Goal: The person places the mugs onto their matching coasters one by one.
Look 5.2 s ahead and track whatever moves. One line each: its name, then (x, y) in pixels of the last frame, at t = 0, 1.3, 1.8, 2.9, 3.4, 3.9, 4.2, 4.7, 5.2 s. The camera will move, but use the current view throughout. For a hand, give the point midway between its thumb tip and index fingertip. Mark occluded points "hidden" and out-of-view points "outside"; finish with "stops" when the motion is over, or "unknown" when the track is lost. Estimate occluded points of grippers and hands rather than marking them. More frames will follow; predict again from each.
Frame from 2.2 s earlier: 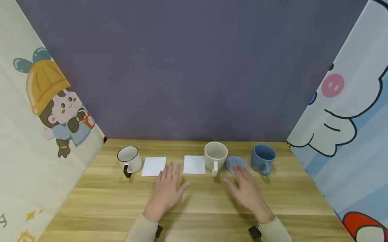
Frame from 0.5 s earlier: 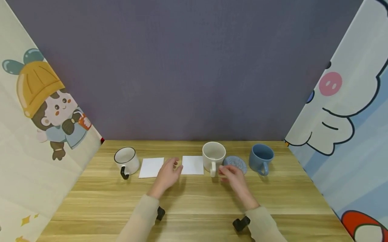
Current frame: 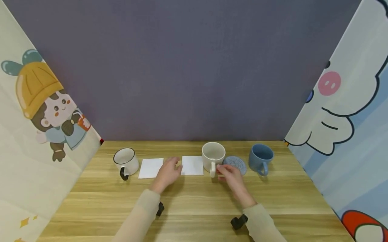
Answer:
right hand: (219, 168) (213, 169) (212, 168) (213, 168) (213, 168) (214, 168) (213, 168) (211, 167) (208, 166)

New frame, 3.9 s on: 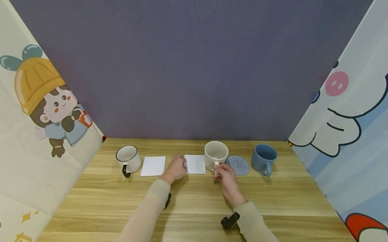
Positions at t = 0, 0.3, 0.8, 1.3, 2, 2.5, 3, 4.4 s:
cream ceramic mug: (216, 156) (215, 156) (214, 154) (210, 154) (205, 153) (204, 154) (200, 155) (195, 154)
right hand: (217, 168) (216, 168) (214, 166) (210, 166) (205, 166) (202, 166) (200, 167) (192, 166)

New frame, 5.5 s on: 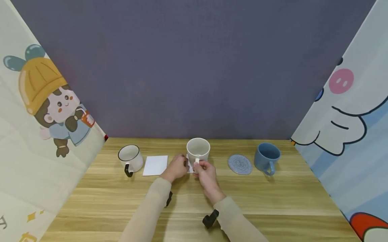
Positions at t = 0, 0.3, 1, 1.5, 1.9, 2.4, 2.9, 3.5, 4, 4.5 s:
right hand: (196, 165) (195, 165) (197, 167) (203, 171) (212, 174) (219, 177) (230, 176) (242, 171) (257, 167) (269, 165)

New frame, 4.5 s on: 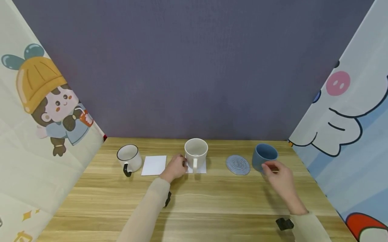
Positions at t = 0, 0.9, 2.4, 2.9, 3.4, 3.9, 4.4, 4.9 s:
left hand: (187, 169) (187, 169) (187, 166) (185, 164) (184, 159) (192, 151) (209, 151) (224, 151)
right hand: (267, 166) (275, 167) (269, 166) stops

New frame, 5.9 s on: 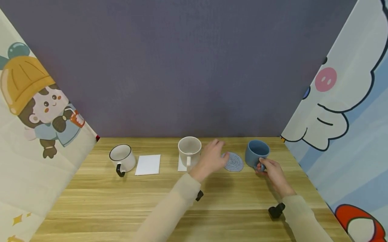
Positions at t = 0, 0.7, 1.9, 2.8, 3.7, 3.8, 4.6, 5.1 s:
left hand: (229, 148) (233, 154) (227, 156) (226, 162) (224, 165) stops

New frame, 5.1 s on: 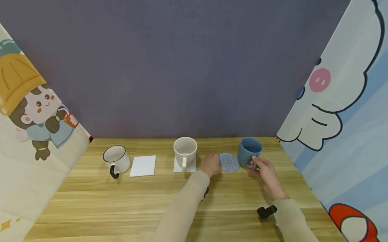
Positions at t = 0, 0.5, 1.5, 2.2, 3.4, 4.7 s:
blue ceramic mug: (249, 153) (248, 152) (239, 151) (236, 152) (233, 153) (232, 154)
right hand: (255, 161) (253, 160) (244, 159) (240, 160) (236, 163) (236, 162)

